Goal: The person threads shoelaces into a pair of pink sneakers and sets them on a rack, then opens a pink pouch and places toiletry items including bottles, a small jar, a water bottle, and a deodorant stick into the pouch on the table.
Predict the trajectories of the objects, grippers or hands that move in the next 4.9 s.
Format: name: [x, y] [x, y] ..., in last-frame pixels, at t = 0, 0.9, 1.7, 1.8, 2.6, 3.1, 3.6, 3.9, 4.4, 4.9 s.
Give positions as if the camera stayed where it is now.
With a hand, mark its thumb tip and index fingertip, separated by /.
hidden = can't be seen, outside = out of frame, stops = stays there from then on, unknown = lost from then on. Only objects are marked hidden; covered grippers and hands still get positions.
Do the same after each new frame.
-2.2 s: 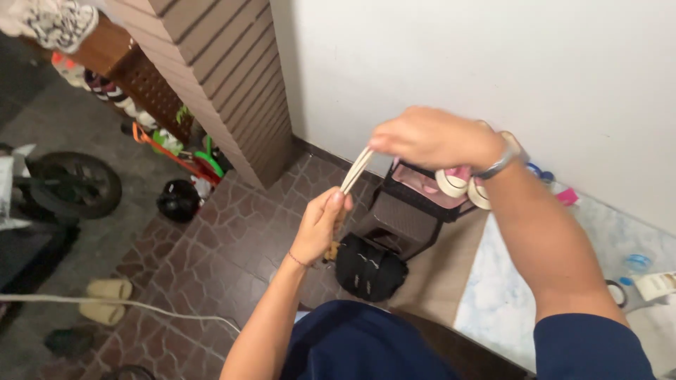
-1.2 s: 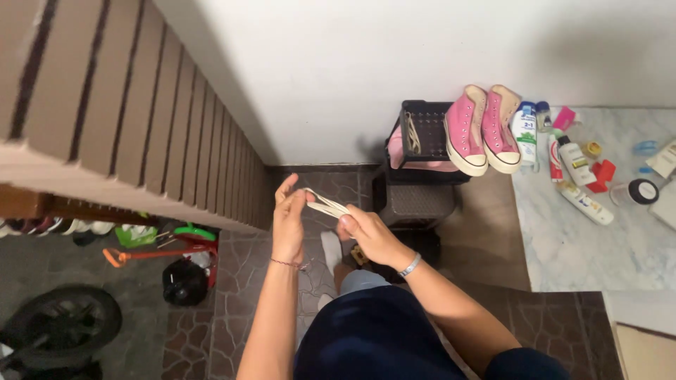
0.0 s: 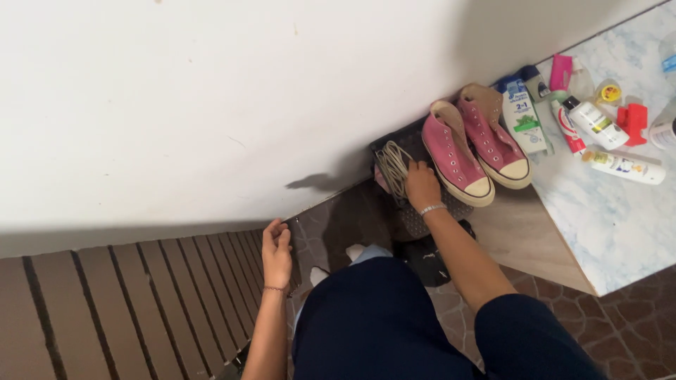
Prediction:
left hand: [284, 231]/[279, 219] [272, 250]/[267, 237] [443, 317]/[440, 300] [477, 322]/[475, 306] outside outside outside outside outside outside
right hand: [410, 178]/[413, 163] [427, 185]/[425, 177] [613, 348]/[609, 336] [650, 362]/[649, 351] outside outside outside outside outside outside

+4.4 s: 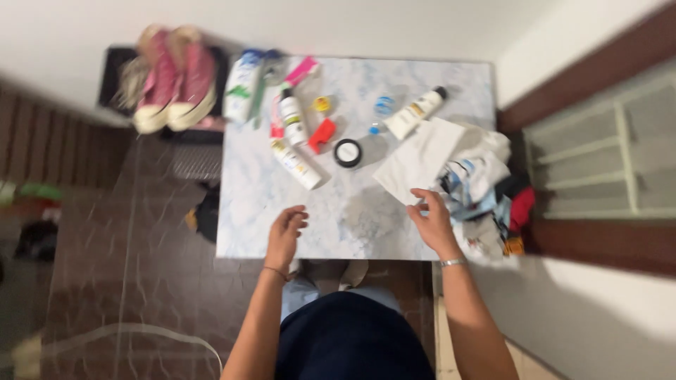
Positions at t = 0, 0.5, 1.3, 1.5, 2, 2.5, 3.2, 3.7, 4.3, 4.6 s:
pink zippered toiletry pouch: [209, 123] [209, 123] [209, 123] [209, 123] [209, 123] [209, 123] [204, 156] [185, 161] [165, 224] [177, 235]
left hand: [299, 217]/[304, 209] [247, 270]/[251, 260] outside outside outside [31, 300]/[46, 290] [53, 277]/[67, 270] [59, 272]/[75, 264] [51, 236]/[67, 227] [41, 223]/[59, 196]
right hand: [409, 208]/[413, 191] [364, 249]/[361, 234] [276, 307]/[276, 296] [241, 305]/[242, 296] [177, 252]/[177, 243] [195, 173]/[202, 156] [193, 155]/[197, 139] [156, 173]/[163, 168] [147, 248]/[155, 238] [158, 287]/[168, 271]

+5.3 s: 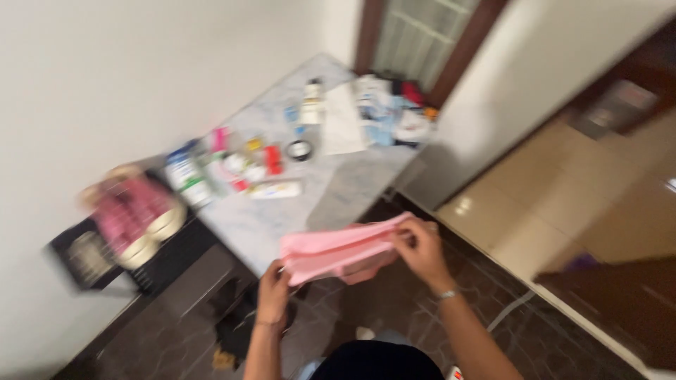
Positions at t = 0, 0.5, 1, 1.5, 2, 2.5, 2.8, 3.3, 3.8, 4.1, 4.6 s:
pink zippered toiletry pouch: [343, 251] [354, 241] [354, 214] [353, 210] [357, 210] [343, 214] [348, 221] [352, 203] [353, 202] [351, 204] [313, 207]
left hand: [291, 269]/[294, 263] [316, 260]/[311, 252] [315, 229]/[311, 225] [297, 218]/[293, 215] [294, 204]/[286, 208] [286, 217]/[278, 214] [292, 218]/[283, 217] [299, 208]/[296, 202] [310, 192]/[297, 183] [304, 204]/[295, 187] [280, 231]/[261, 209]
right hand: [392, 235]/[400, 231] [437, 224]/[431, 206] [403, 210]/[398, 197] [318, 201]/[312, 195] [300, 203]/[298, 197] [278, 200]/[279, 200] [295, 204]/[291, 205] [318, 169]/[314, 166] [311, 178]/[309, 179] [316, 182]/[313, 182] [363, 144]/[357, 142]

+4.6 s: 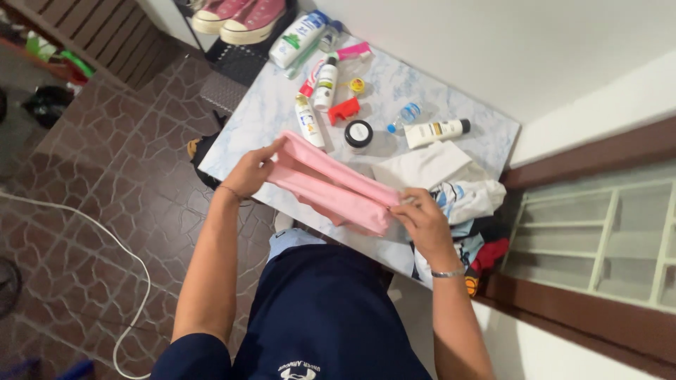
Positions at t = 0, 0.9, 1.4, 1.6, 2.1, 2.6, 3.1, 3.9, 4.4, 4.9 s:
pink zippered toiletry pouch: [333, 186] [328, 173] [341, 174] [331, 177] [324, 201] [300, 208] [255, 177] [251, 153] [245, 145] [245, 145]
left hand: [269, 167]/[283, 138] [366, 217]/[363, 210] [368, 212]/[367, 199] [366, 190]/[360, 184] [327, 255]/[325, 247] [283, 227]/[273, 223] [200, 171]/[191, 133] [200, 153]/[201, 121] [149, 148]/[153, 134] [159, 128]/[165, 119]
right hand: [395, 218]/[395, 210] [395, 216]/[391, 210] [415, 207]/[424, 198] [370, 187]/[368, 179] [373, 188]/[382, 164] [336, 211]/[342, 208] [275, 195]/[282, 194] [244, 176]/[262, 174] [292, 209]/[302, 207] [346, 188]/[351, 186]

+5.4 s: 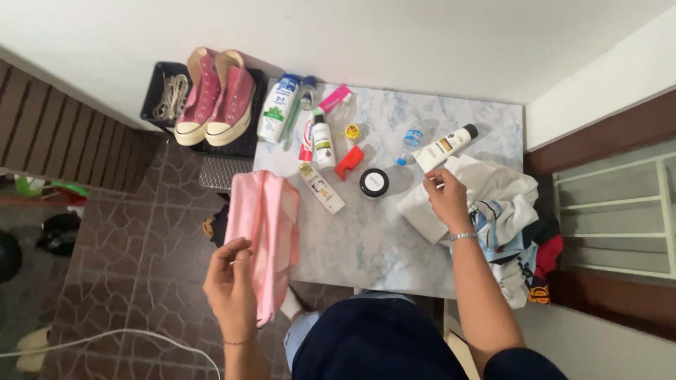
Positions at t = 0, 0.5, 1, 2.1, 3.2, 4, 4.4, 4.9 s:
white tube with black cap: [445, 147] [458, 153] [445, 163] [302, 345] outside outside outside outside
left hand: [243, 253]/[244, 242] [335, 259]/[334, 249] [356, 258]/[354, 249] outside outside outside outside outside
right hand: [425, 181]/[427, 178] [471, 149]/[478, 141] [451, 154]/[478, 146] [280, 355]/[271, 316] outside outside outside outside

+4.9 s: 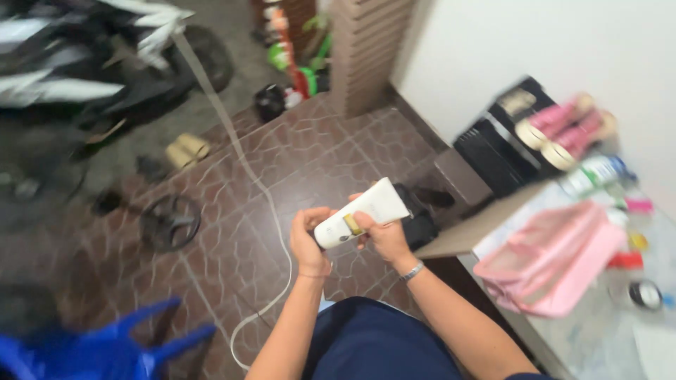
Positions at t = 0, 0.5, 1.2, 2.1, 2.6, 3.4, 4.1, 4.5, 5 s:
pink zippered toiletry pouch: [549, 259] [549, 259] [549, 259] [595, 263] [597, 252] [609, 262] [625, 278] stops
white tube with black cap: [359, 215] [423, 256] [665, 345] [658, 282] [563, 246] [583, 253] outside hidden hidden
left hand: [298, 213]/[325, 211] [383, 223]/[391, 244] [604, 263]/[607, 261] [602, 282]/[620, 260] [592, 262]/[604, 247] [600, 264]/[623, 263] [650, 273]/[659, 266] outside outside
right hand: [357, 215]/[356, 201] [435, 256]/[433, 244] [665, 349]/[656, 334] [643, 281]/outside [565, 247]/[587, 251] [573, 262]/[581, 260] outside outside outside

